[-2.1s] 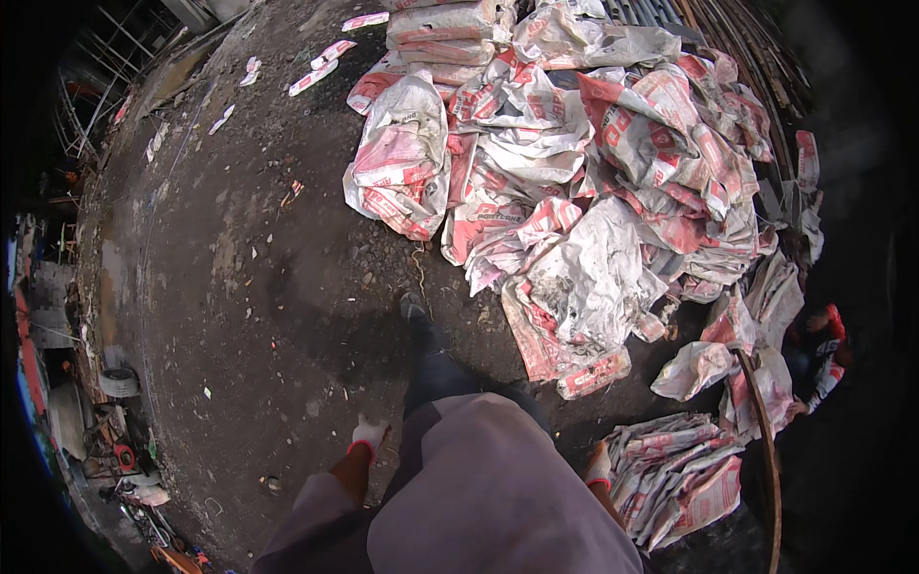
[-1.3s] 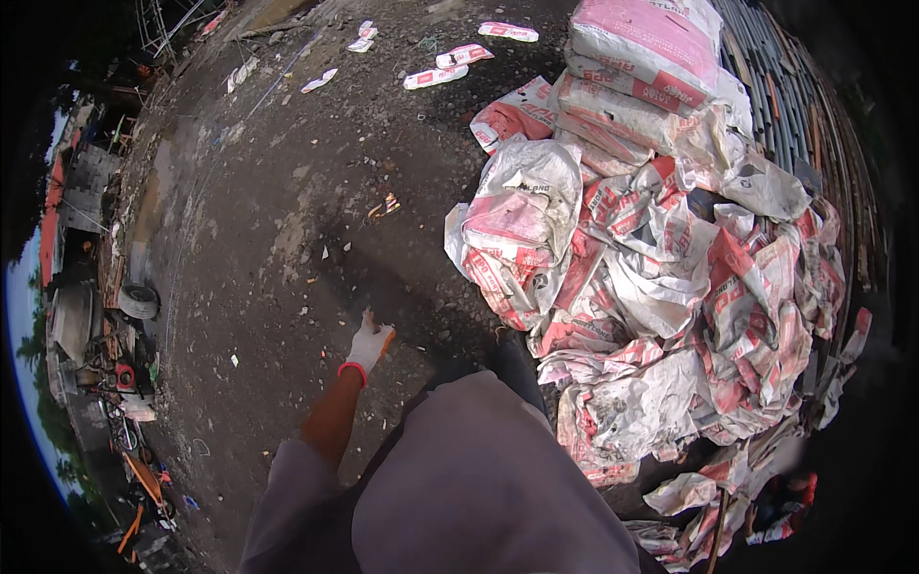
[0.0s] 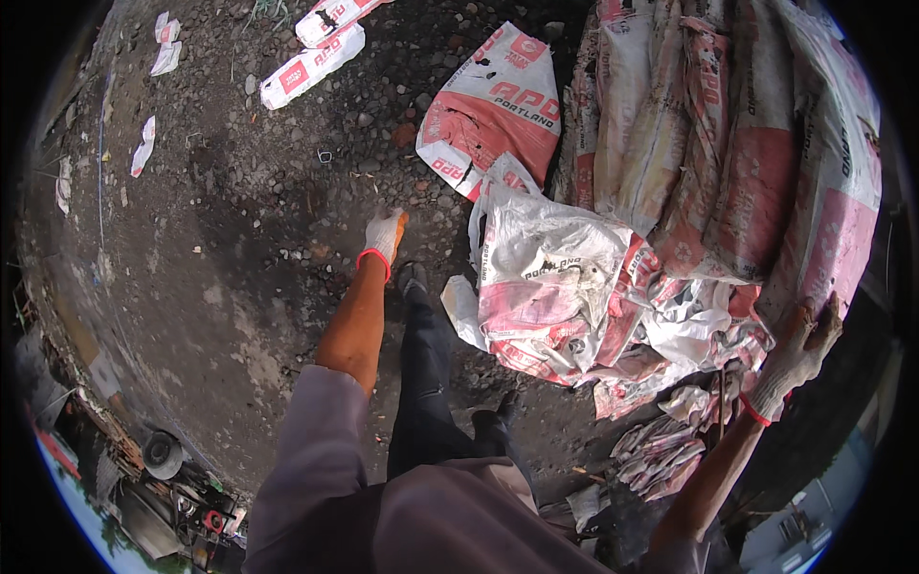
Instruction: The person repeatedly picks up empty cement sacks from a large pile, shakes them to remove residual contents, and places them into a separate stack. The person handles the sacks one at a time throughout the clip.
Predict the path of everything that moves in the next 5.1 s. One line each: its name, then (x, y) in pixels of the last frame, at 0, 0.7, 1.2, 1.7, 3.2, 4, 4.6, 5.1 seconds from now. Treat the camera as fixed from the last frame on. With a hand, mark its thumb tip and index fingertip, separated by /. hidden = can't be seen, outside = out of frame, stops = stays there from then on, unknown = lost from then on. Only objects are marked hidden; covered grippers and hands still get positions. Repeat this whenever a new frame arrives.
torn red and white cement sack: (491, 112) (491, 112) (491, 138) (539, 137) (538, 255) (504, 314) (614, 349) (667, 364)
crumpled white and pink cement sack: (553, 287) (553, 287) (553, 287) (553, 287) (554, 288) (577, 260) (704, 298) (728, 317)
left hand: (400, 214)/(394, 210) (434, 178)/(430, 178) (449, 169)/(445, 163) (517, 178)/(511, 145) (526, 310)/(518, 301) (546, 312)/(546, 308) (668, 368)/(664, 367) (697, 387)/(694, 382)

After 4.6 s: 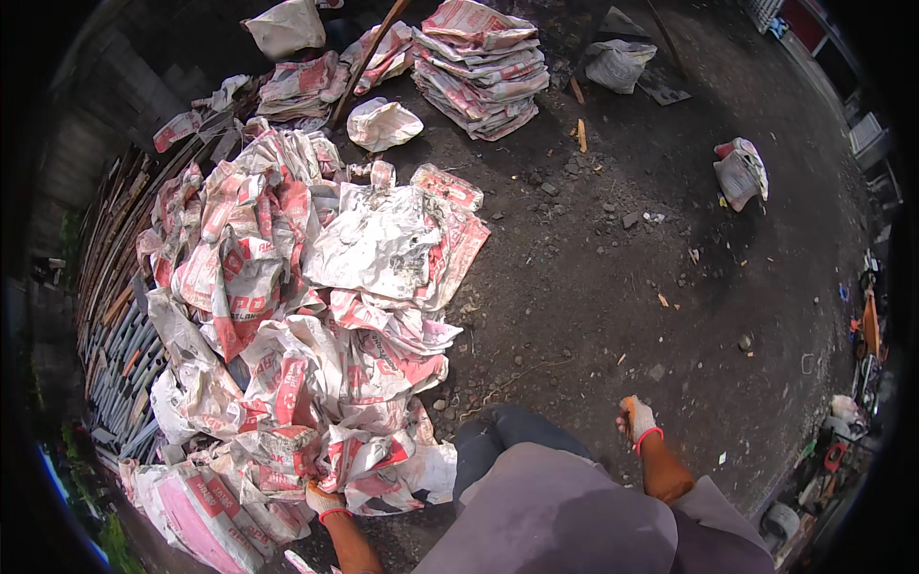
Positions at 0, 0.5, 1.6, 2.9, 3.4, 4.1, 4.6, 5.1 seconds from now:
torn red and white cement sack: (356, 459) (333, 361) (328, 228) (341, 126) (341, 126) (341, 126) (341, 126) hidden
crumpled white and pink cement sack: (273, 459) (255, 373) (247, 251) (313, 110) (313, 110) (313, 110) (313, 110) hidden
left hand: (311, 479)/(314, 475) (295, 384)/(298, 383) (285, 214)/(288, 217) (334, 124)/(334, 135) (526, 160)/(537, 167) (571, 180)/(572, 177) (611, 227)/(606, 224) (604, 185)/(602, 179)
right hand: (632, 396)/(624, 405) (606, 368)/(602, 377) (553, 100)/(551, 108) (503, 72)/(506, 74) (441, 56)/(448, 59) (410, 82)/(409, 83) (437, 142)/(430, 146) (433, 319)/(430, 324)

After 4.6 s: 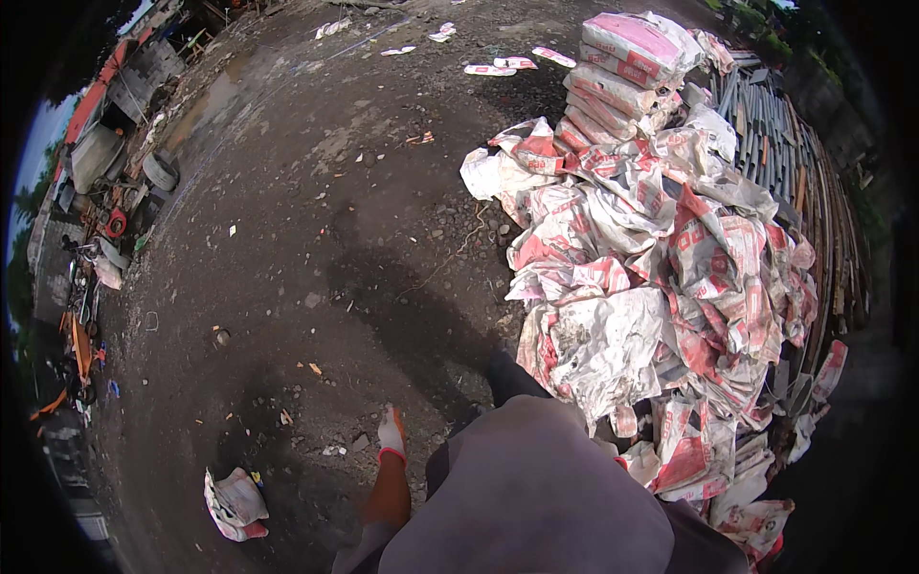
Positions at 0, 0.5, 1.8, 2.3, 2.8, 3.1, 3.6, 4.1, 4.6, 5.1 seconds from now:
red-bottomed APO cement sack: (528, 146) (528, 146) (528, 146) (528, 146) (525, 139) (507, 114) (460, 102) (469, 86) (481, 136) (453, 131)
APO cement sack with grey patch: (627, 172) (627, 172) (627, 172) (627, 172) (627, 172) (627, 172) (627, 172) (627, 172) (627, 172) (608, 171)
left hand: (388, 408)/(393, 412) (401, 445)/(405, 451) (366, 186)/(349, 190) (417, 178)/(405, 180) (434, 169)/(427, 168) (465, 134)/(456, 134) (419, 130)/(418, 127) (434, 90)/(435, 85) (465, 100)/(457, 96) (444, 96)/(435, 90)
right hand: (585, 450)/(590, 445) (536, 269)/(537, 270) (527, 198)/(538, 211) (536, 168)/(542, 163) (523, 154)/(525, 155) (500, 122)/(505, 119) (441, 84)/(447, 88) (478, 61)/(481, 68) (585, 196)/(582, 201) (609, 185)/(606, 190)

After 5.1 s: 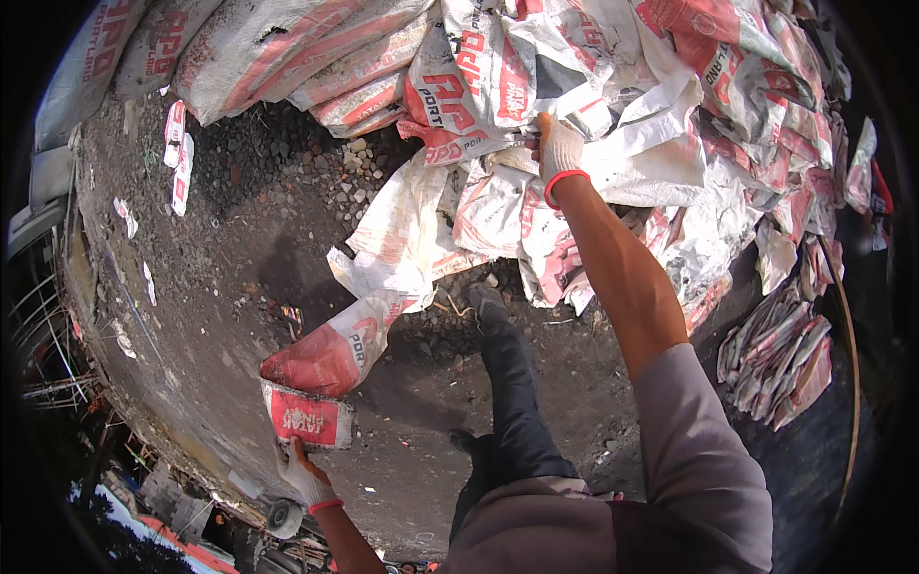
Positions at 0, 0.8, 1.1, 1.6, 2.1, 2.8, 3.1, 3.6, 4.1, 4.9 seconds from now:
red-bottomed APO cement sack: (327, 366) (391, 450) (512, 449) (687, 401) (765, 376) (798, 373) (817, 371) (828, 351) (822, 362) (828, 363)
APO cement sack with grey patch: (488, 79) (767, 400) (729, 470) (662, 488) (693, 487) (786, 501) (812, 486) (824, 430) (793, 376) (788, 377)
left hand: (295, 438)/(276, 432) (306, 489)/(269, 463) (403, 512)/(349, 487) (694, 445)/(694, 419) (778, 370)/(779, 363) (815, 326)/(812, 329) (831, 330)/(827, 330) (842, 327)/(839, 328) (821, 344)/(818, 338) (814, 359)/(813, 348)
right hand: (540, 117)/(539, 123) (727, 461)/(726, 453) (688, 501)/(687, 496) (638, 516)/(635, 512) (661, 523)/(660, 519) (754, 546)/(752, 544) (793, 525)/(792, 522) (802, 460)/(798, 459) (777, 402)/(773, 403) (773, 410)/(772, 406)

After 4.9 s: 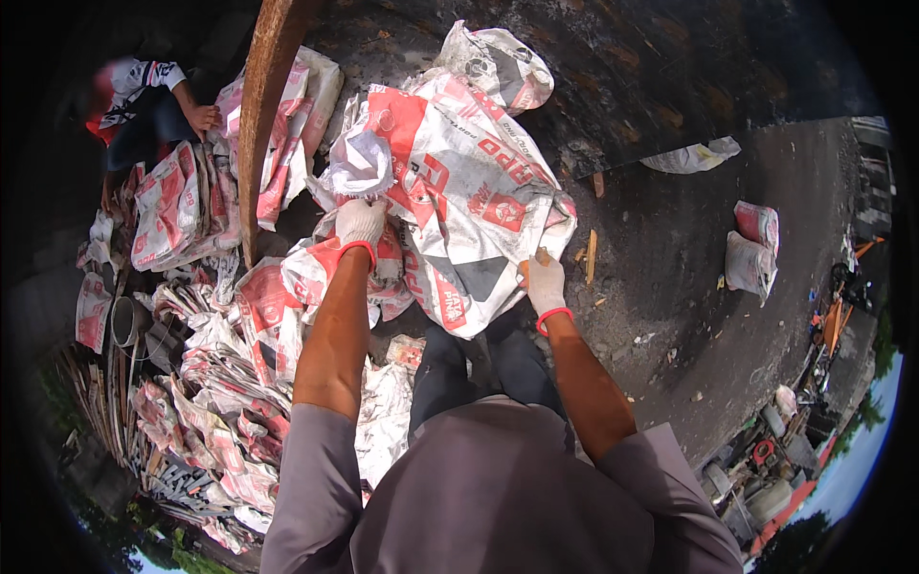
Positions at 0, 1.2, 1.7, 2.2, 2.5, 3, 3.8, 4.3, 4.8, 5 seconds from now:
red-bottomed APO cement sack: (345, 270) (345, 272) (289, 306) (289, 377) (279, 407) (274, 462) (263, 477) (250, 394) (487, 196) (459, 200)
left hand: (381, 202)/(366, 215) (324, 232)/(326, 237) (245, 341)/(241, 329) (268, 403)/(251, 404) (272, 426)/(254, 420) (296, 476)/(286, 470) (243, 500)/(227, 492) (121, 510)/(91, 482) (395, 413)/(308, 406) (462, 351)/(426, 335)
right hand: (532, 256)/(523, 262) (516, 290)/(533, 259) (501, 291)/(511, 260) (344, 411)/(333, 328) (333, 404)/(298, 347) (268, 450)/(260, 444) (226, 419)/(203, 412) outside (655, 79)/(642, 48) (592, 170)/(589, 154)

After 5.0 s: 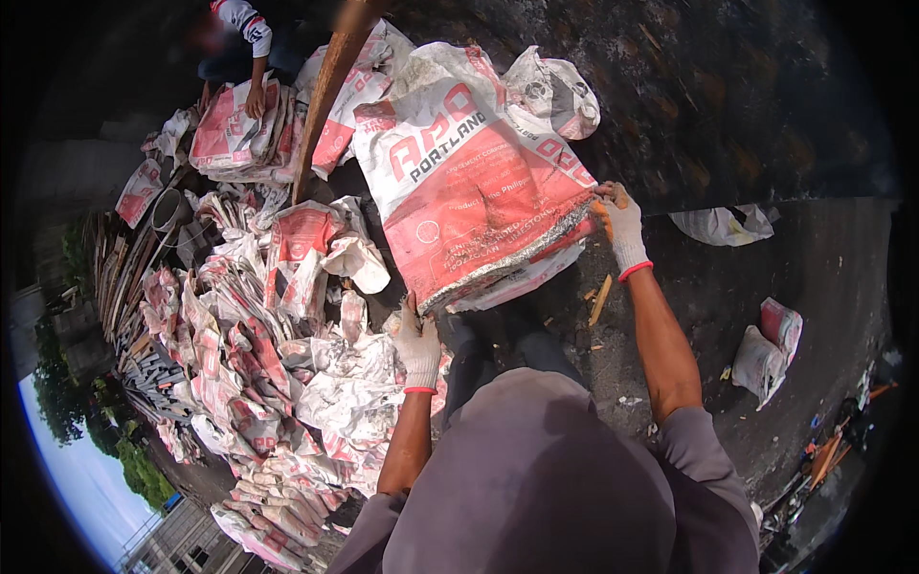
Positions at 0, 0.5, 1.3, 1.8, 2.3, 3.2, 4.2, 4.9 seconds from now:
red-bottomed APO cement sack: (467, 187) (473, 191) (477, 198) (474, 204) (476, 197) (470, 211) (474, 193) (481, 184)
left hand: (429, 316)/(405, 292) (444, 323)/(436, 300) (369, 170)/(364, 169) (369, 161)/(357, 153) (431, 238)/(423, 203) (486, 214)/(487, 175) (448, 319)/(447, 270) (380, 391)/(373, 399)
right hand: (595, 195)/(598, 182) (585, 215)/(600, 198) (502, 285)/(540, 263) (504, 294)/(543, 271) (490, 289)/(523, 266) (486, 282)/(516, 270) (543, 257)/(569, 231) (575, 397)/(573, 406)

